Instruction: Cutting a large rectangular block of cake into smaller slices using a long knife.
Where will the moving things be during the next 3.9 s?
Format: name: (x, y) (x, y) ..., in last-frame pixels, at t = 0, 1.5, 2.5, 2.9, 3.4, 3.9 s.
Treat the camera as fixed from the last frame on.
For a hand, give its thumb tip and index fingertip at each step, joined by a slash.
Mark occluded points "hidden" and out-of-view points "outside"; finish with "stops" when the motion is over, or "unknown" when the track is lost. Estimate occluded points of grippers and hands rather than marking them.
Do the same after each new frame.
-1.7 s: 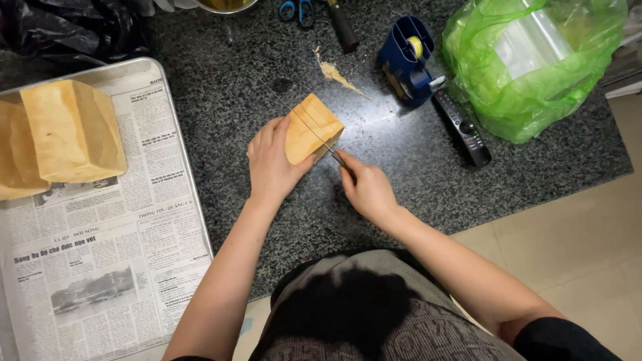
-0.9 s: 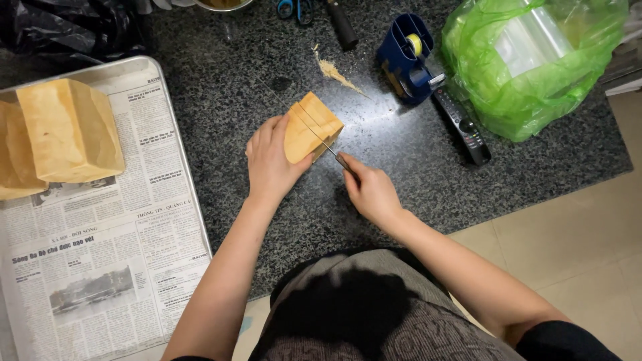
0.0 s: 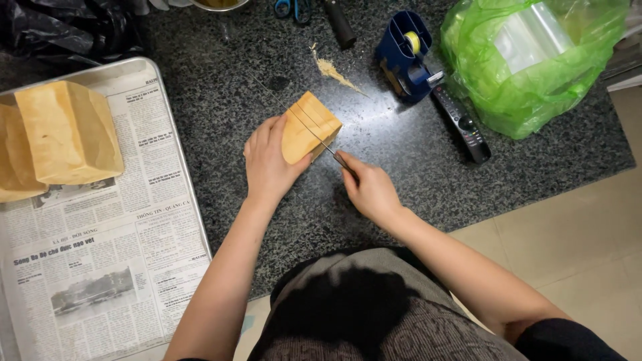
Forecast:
right hand: (343, 171)/(339, 153) (338, 169)/(334, 150) (340, 172)/(338, 154) (354, 185)/(351, 167) (355, 186)/(351, 168) (338, 170)/(336, 153)

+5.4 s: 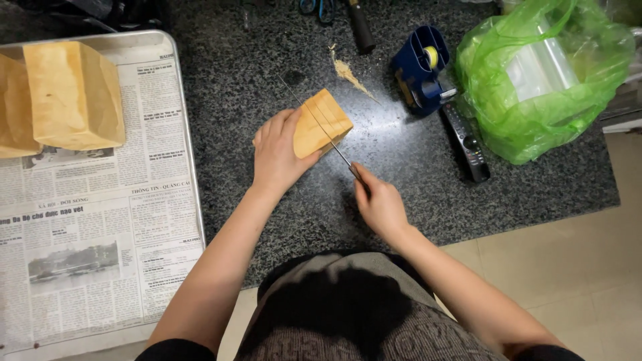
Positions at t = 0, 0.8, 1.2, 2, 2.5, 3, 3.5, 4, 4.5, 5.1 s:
long serrated knife with dark handle: (329, 138) (333, 143) (329, 138) (328, 138) (333, 143) (338, 150) (327, 135) (340, 151) (332, 138) (327, 129)
left hand: (317, 155)/(298, 111) (317, 155)/(298, 111) (317, 156)/(297, 111) (317, 154)/(298, 111) (318, 156)/(299, 111) (317, 154)/(299, 110) (318, 156)/(299, 111) (314, 156)/(305, 115) (314, 156)/(311, 123) (311, 161)/(314, 123)
right hand: (357, 183)/(354, 165) (361, 188)/(359, 168) (355, 180)/(353, 161) (355, 181)/(354, 162) (360, 186)/(359, 168) (368, 196)/(366, 177) (353, 177)/(351, 158) (370, 196)/(368, 176) (359, 181)/(356, 162) (352, 171)/(350, 153)

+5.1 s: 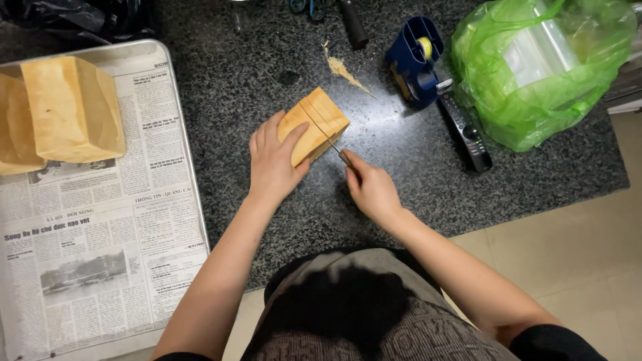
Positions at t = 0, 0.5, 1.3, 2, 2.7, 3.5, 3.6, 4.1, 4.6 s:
long serrated knife with dark handle: (320, 129) (336, 150) (334, 148) (335, 149) (335, 150) (338, 153) (333, 148) (332, 148) (322, 134)
right hand: (347, 170)/(345, 152) (369, 195)/(367, 176) (365, 190)/(363, 172) (367, 193)/(364, 173) (367, 193)/(365, 174) (372, 198)/(369, 177) (366, 192)/(363, 172) (364, 192)/(362, 172) (350, 176)/(347, 156)

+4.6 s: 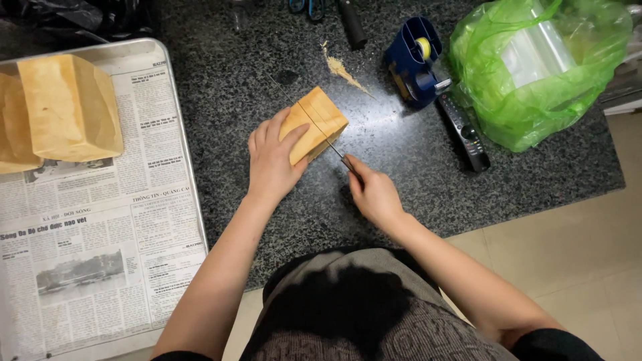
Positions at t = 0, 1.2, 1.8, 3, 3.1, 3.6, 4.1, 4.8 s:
long serrated knife with dark handle: (322, 133) (338, 152) (334, 148) (326, 138) (318, 127) (336, 152) (346, 98) (343, 105)
left hand: (305, 161)/(306, 126) (306, 161)/(307, 127) (305, 160)/(306, 127) (305, 161)/(306, 127) (304, 161)/(307, 127) (306, 162)/(306, 128) (290, 172)/(244, 137) (281, 176)/(247, 149)
right hand: (350, 175)/(347, 155) (371, 198)/(368, 177) (366, 193)/(364, 172) (353, 178)/(351, 160) (345, 169)/(343, 151) (368, 195)/(366, 177) (370, 155)/(371, 135) (373, 152)/(374, 138)

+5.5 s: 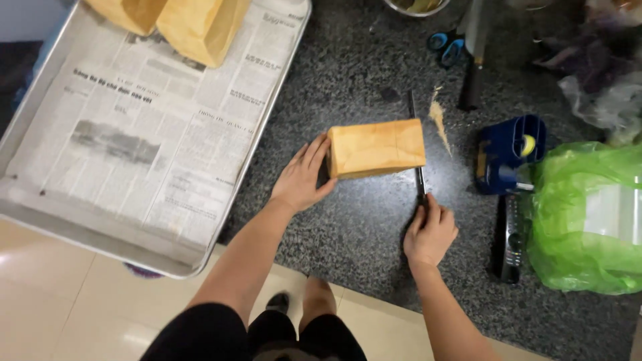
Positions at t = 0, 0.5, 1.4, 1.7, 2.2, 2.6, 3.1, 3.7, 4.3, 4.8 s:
long serrated knife with dark handle: (417, 163) (413, 166) (419, 166) (421, 166) (419, 163) (419, 164) (405, 157) (403, 168) (401, 185) (394, 159)
left hand: (334, 180)/(325, 138) (330, 182)/(320, 137) (332, 182)/(321, 139) (333, 182)/(322, 137) (333, 183)/(319, 137) (333, 183)/(317, 136) (371, 175)/(366, 125) (366, 175)/(365, 125) (364, 175)/(364, 126) (371, 178)/(379, 132)
right hand: (420, 209)/(426, 196) (417, 210)/(424, 198) (420, 209)/(428, 198) (421, 210)/(429, 200) (421, 210)/(429, 200) (423, 211)/(430, 201) (407, 215)/(416, 203) (406, 221)/(414, 209) (407, 242)/(416, 230) (395, 205)/(402, 194)

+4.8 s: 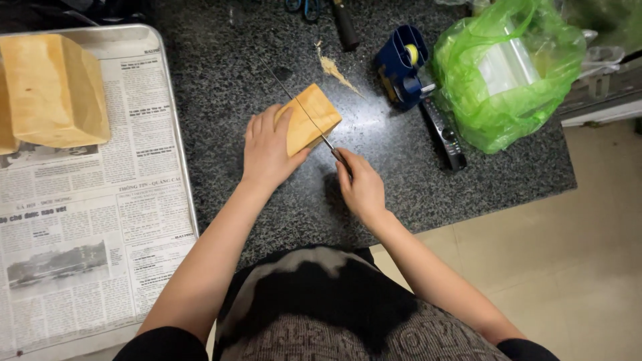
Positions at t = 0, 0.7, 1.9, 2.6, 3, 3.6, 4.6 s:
long serrated knife with dark handle: (315, 124) (312, 122) (330, 149) (329, 147) (316, 130) (313, 126) (323, 141)
left hand: (306, 152)/(287, 109) (303, 151)/(296, 115) (304, 152)/(301, 117) stops
right hand: (339, 164)/(340, 151) (338, 163)/(337, 148) (357, 190)/(356, 174) (356, 188)/(354, 173) (341, 171)/(338, 155) (338, 167)/(336, 152) (350, 182)/(348, 166)

